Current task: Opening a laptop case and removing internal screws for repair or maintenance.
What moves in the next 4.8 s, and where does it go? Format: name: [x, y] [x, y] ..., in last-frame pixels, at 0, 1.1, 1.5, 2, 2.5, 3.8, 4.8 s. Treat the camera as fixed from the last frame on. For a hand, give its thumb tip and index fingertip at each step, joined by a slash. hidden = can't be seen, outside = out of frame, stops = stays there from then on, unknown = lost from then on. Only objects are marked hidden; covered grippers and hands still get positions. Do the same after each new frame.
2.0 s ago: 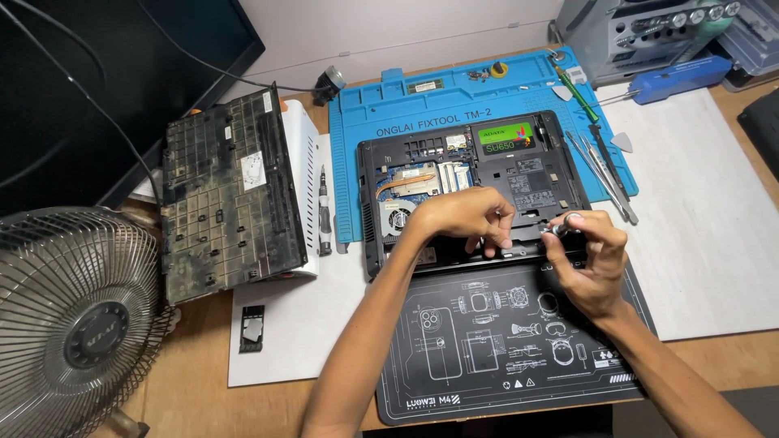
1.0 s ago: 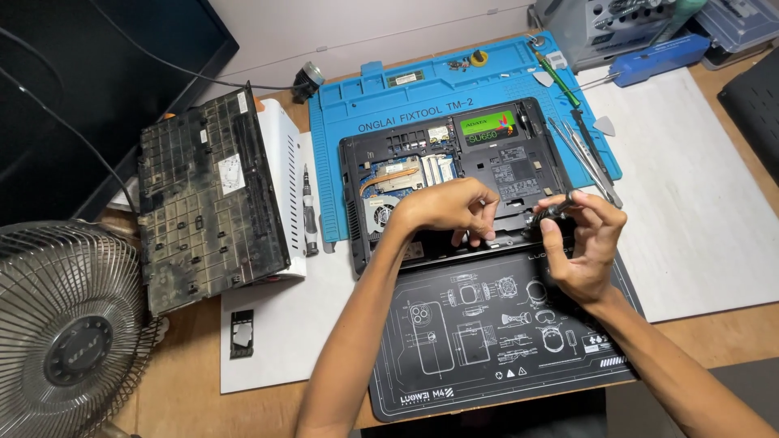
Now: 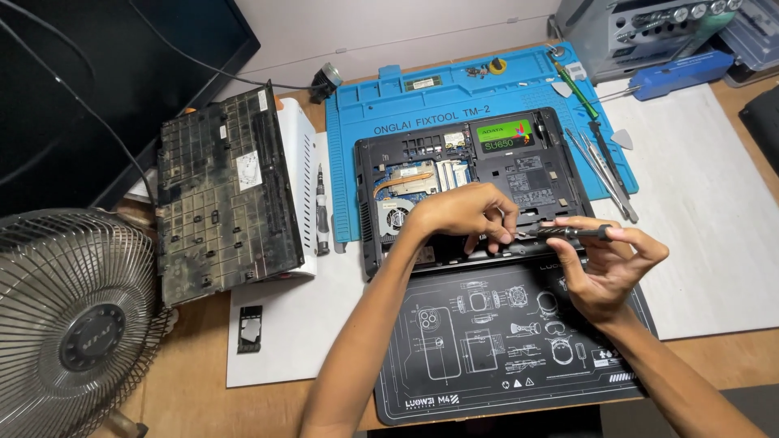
black precision screwdriver with silver cap: [567, 232] [555, 236] [557, 235] [555, 234] [559, 230] [442, 143] [411, 160]
small black screw: [508, 234] [396, 133] [366, 106] stops
left hand: [509, 243]/[506, 243] [367, 105]/[369, 93] [355, 117]/[362, 102] [364, 125]/[374, 116] [368, 131]/[380, 126] stops
right hand: [553, 243]/[610, 240] [538, 244]/[587, 238] [538, 243]/[588, 237] [540, 243]/[585, 235] [542, 235]/[551, 220] [450, 168]/[470, 157] [412, 182]/[409, 170]

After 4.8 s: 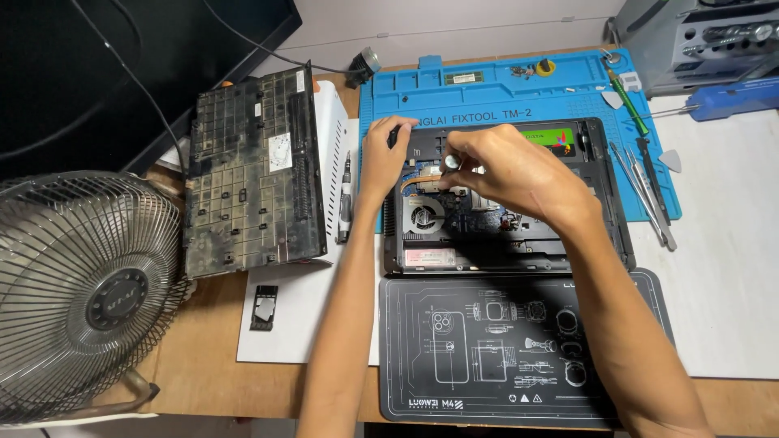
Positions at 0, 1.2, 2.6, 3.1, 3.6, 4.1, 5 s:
black precision screwdriver with silver cap: [453, 165] [454, 162] [508, 72] [509, 71] [514, 67] [509, 71] [509, 75]
left hand: [405, 123]/[420, 122] [404, 122]/[419, 122] [534, 161]/[522, 68] [546, 207]/[528, 69] [550, 178]/[533, 66] [539, 155]/[530, 67] [536, 155]/[525, 70]
right hand: [452, 188]/[450, 175] [450, 184]/[450, 170] [514, 79]/[511, 102] [516, 79]/[514, 100] [522, 79]/[517, 94] [516, 82]/[515, 103] [511, 86]/[510, 105]

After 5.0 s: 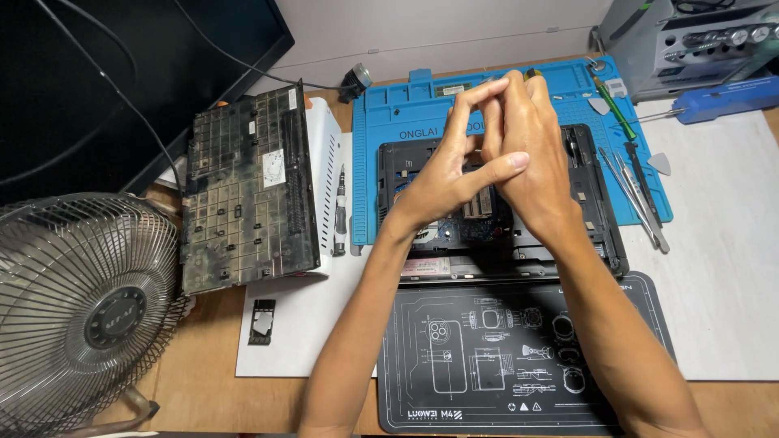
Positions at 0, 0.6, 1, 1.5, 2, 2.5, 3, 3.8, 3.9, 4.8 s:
black precision screwdriver with silver cap: [494, 88] [493, 88] [490, 93] [456, 125] [445, 157] [442, 164] [438, 174] [437, 176] [436, 176] [419, 185]
left hand: [522, 164]/[508, 82] [537, 221]/[512, 82] [530, 174]/[512, 84] [455, 103]/[471, 88] [439, 111]/[439, 130] [436, 112]/[439, 144] [441, 128]/[444, 136] [434, 183]/[454, 184] [431, 190]/[453, 187] [436, 211]/[450, 183]
right hand: [497, 98]/[497, 116] [494, 97]/[501, 115] [499, 99]/[499, 116] [452, 133]/[466, 144] [431, 171]/[444, 161] [431, 177]/[440, 167] [432, 187]/[437, 177] [436, 191]/[437, 180] [436, 192]/[435, 181] [432, 186]/[436, 182]

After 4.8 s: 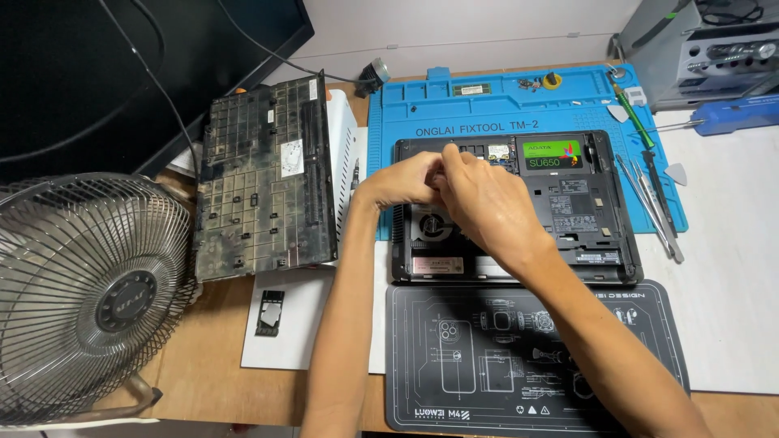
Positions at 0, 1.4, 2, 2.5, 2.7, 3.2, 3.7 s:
black precision screwdriver with silver cap: [438, 181] [449, 178] [457, 183] [451, 177] [454, 175] [459, 183] [486, 171]
left hand: [450, 210]/[466, 181] [421, 112]/[419, 144] [420, 112]/[422, 141] [418, 112]/[420, 142] stops
right hand: [451, 183]/[455, 180] [457, 200]/[454, 176] [463, 203]/[453, 174] [458, 193]/[452, 173] [459, 195]/[454, 174] [462, 199]/[455, 174] [481, 188]/[478, 172]

